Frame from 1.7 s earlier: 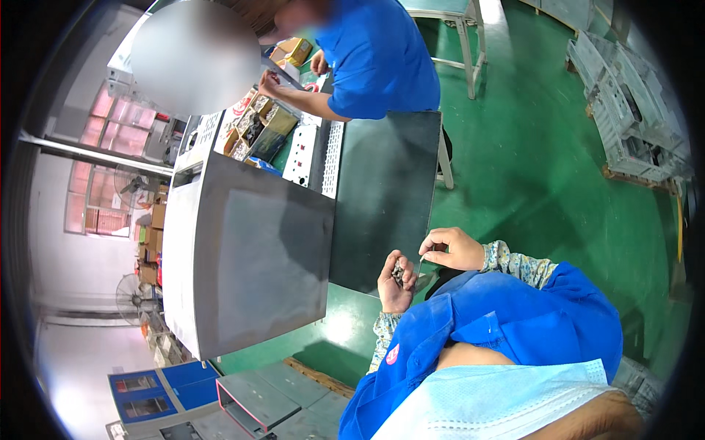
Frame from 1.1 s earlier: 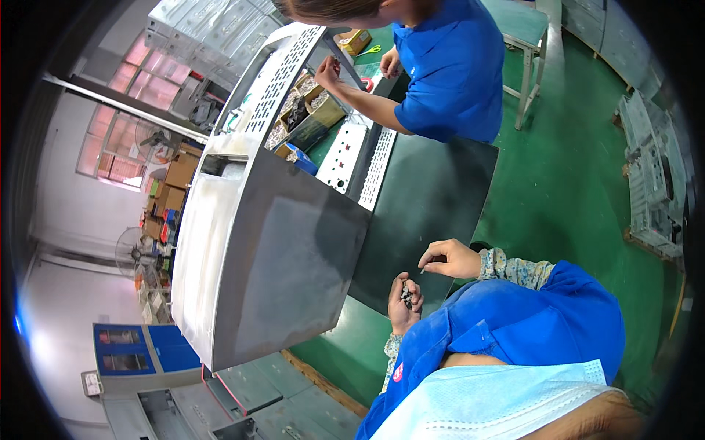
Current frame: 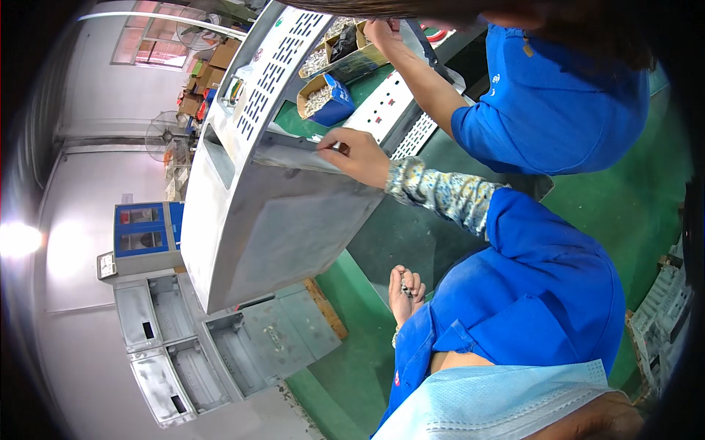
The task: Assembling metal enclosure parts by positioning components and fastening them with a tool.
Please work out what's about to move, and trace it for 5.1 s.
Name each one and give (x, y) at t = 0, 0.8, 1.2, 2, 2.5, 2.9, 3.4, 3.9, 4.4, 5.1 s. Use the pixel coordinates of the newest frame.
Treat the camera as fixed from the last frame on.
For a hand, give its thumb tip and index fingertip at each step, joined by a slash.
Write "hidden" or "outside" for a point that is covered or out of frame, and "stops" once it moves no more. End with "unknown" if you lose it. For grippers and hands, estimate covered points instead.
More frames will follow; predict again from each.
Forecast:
handful of small metal fasteners: (407, 290) (395, 284) (394, 285) (394, 283) (395, 282) (395, 282) (383, 277) (379, 267) (381, 262) (380, 259)
small metal fastener: (318, 150) (272, 139) (270, 137) (269, 135) (268, 137) (269, 134) hidden hidden hidden hidden
small metal fastener: hidden hidden hidden hidden hidden hidden hidden (373, 244) (332, 143) (316, 138)
right hand: (325, 156)/(324, 150) (281, 143)/(287, 137) (278, 143)/(288, 139) (276, 141)/(284, 138) (276, 142)/(286, 135) (276, 140)/(287, 140) (306, 153)/(310, 148) (381, 250)/(376, 245) (326, 151)/(326, 146) (318, 147)/(320, 143)

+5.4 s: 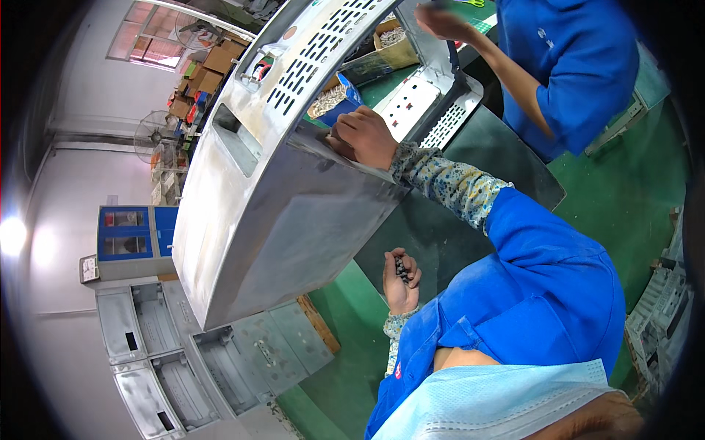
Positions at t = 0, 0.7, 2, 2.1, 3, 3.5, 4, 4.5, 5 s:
handful of small metal fasteners: (401, 268) (416, 276) (412, 266) (412, 266) (413, 270) (414, 262) stops
small metal fastener: hidden (411, 261) (354, 152) (353, 152) (359, 150) (352, 152) stops
small metal fastener: hidden hidden hidden hidden hidden (406, 244) (377, 160) stops
left hand: (385, 254)/(402, 252) (415, 263)/(425, 279) (402, 252)/(410, 247) (402, 252)/(410, 247) (388, 250)/(414, 271) (392, 242)/(418, 256) (404, 250)/(410, 244) stops
right hand: (333, 141)/(340, 137) (427, 267)/(418, 264) (355, 155)/(359, 155) (355, 155)/(359, 155) (360, 153)/(364, 154) (414, 252)/(412, 245) (376, 162)/(380, 164) stops

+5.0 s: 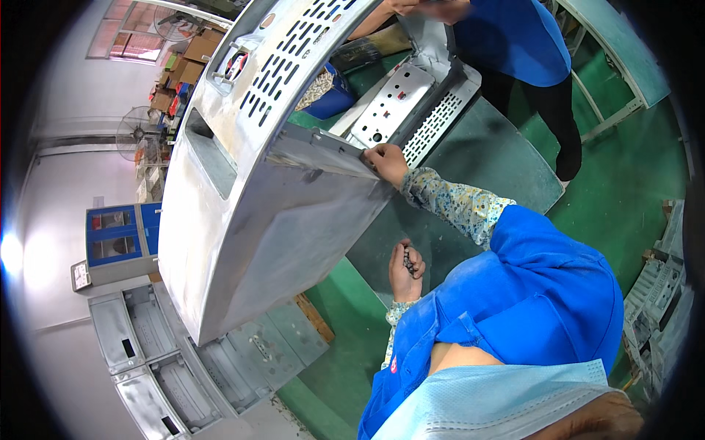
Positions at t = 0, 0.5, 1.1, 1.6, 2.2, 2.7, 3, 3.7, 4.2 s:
small metal fastener: hidden hidden hidden (404, 214) (375, 164) stops
small metal fastener: hidden hidden hidden hidden hidden hidden (400, 234) (390, 167) (389, 165)
right hand: (364, 154)/(367, 157) (359, 157)/(365, 163) (391, 172)/(393, 170) (411, 216)/(408, 212) (373, 165)/(378, 166) (379, 166)/(384, 169) (408, 235)/(405, 230) (391, 159)/(391, 163) (389, 159)/(389, 164)

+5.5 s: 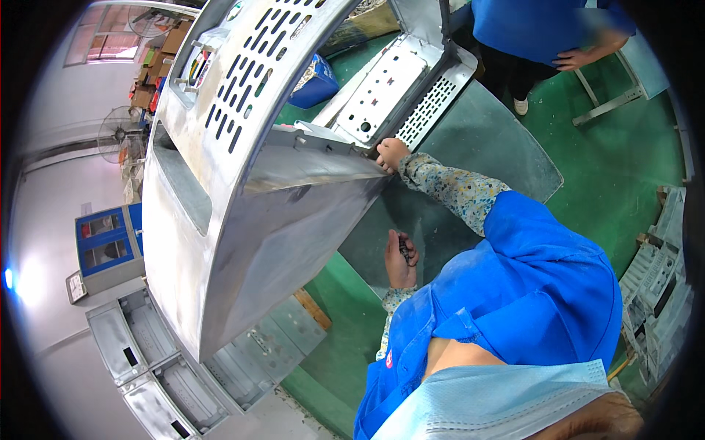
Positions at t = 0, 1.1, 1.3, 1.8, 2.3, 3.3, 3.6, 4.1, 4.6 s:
handful of small metal fasteners: (404, 249) (405, 242) (406, 243) (409, 243) (410, 243) (419, 245) (397, 243) (406, 243) (407, 241)
small metal fastener: (378, 151) (397, 126) (396, 127) (396, 125) (395, 125) hidden hidden hidden hidden
small metal fastener: hidden hidden hidden hidden hidden (418, 219) (404, 167) (409, 115) (410, 114)
left hand: (390, 232)/(404, 237) (396, 229)/(403, 224) (397, 229)/(404, 222) (401, 228)/(406, 220) (402, 228)/(407, 222) (413, 224)/(420, 240) (391, 224)/(401, 233) (398, 230)/(401, 225) (395, 228)/(403, 223)
right hand: (377, 147)/(377, 152) (397, 126)/(402, 126) (396, 125)/(401, 126) (396, 125)/(401, 126) (396, 125)/(402, 125) (423, 225)/(415, 222) (408, 173)/(407, 169) (412, 104)/(412, 107) (411, 104)/(413, 104)

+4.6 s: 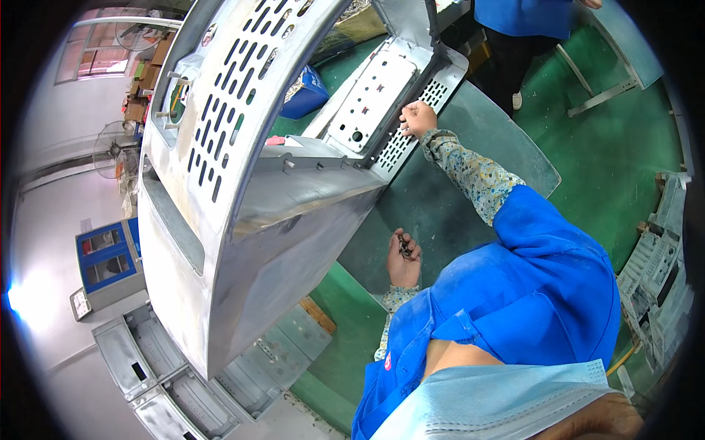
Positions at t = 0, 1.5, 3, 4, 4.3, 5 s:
small metal fastener: hidden (401, 226) (432, 73) stops
left hand: (392, 236)/(400, 231) (390, 227)/(409, 240) (397, 230)/(403, 227) (404, 227)/(405, 221) (402, 225)/(406, 220) (392, 223)/(406, 236)
right hand: (402, 109)/(404, 109) (405, 229)/(401, 223) (434, 66)/(436, 66) stops

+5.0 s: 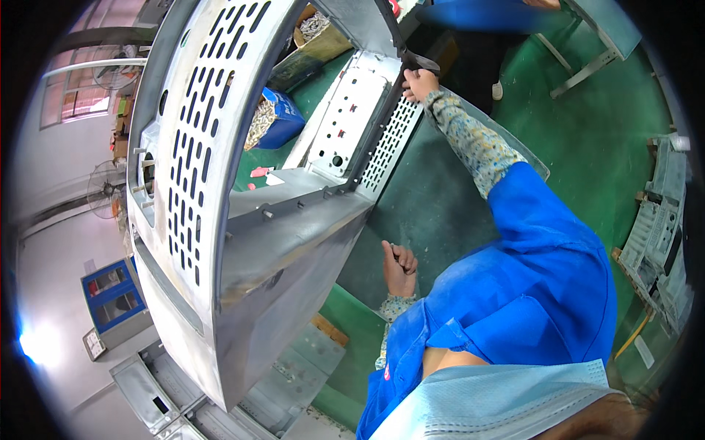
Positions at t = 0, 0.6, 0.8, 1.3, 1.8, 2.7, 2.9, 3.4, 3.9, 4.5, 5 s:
handful of small metal fasteners: (401, 262) (400, 250) (397, 251) (397, 253) (398, 254) (398, 254) (398, 254) (392, 274) (396, 298) (398, 324) (396, 313)
small metal fastener: hidden (386, 164) (393, 105) (392, 107) (391, 106) (391, 106) (391, 105) hidden hidden hidden hidden
small metal fastener: hidden hidden hidden hidden hidden hidden hidden (381, 258) (280, 196) (173, 190) (156, 194)
left hand: (382, 243)/(397, 254) (384, 236)/(401, 242) (383, 239)/(397, 239) (385, 239)/(394, 235) (386, 240)/(393, 234) (386, 241)/(391, 233) (385, 241)/(391, 232) (374, 259)/(368, 239) (382, 289)/(385, 271) (383, 314)/(389, 307) (383, 302)/(388, 293)
right hand: (405, 72)/(408, 76) (393, 172)/(393, 169) (394, 101)/(395, 100) (393, 98)/(394, 99) (393, 96)/(392, 102) (392, 96)/(393, 99) (391, 96)/(393, 99) (391, 263)/(381, 256) (294, 202)/(287, 193) (184, 201)/(177, 190) (176, 205)/(163, 193)

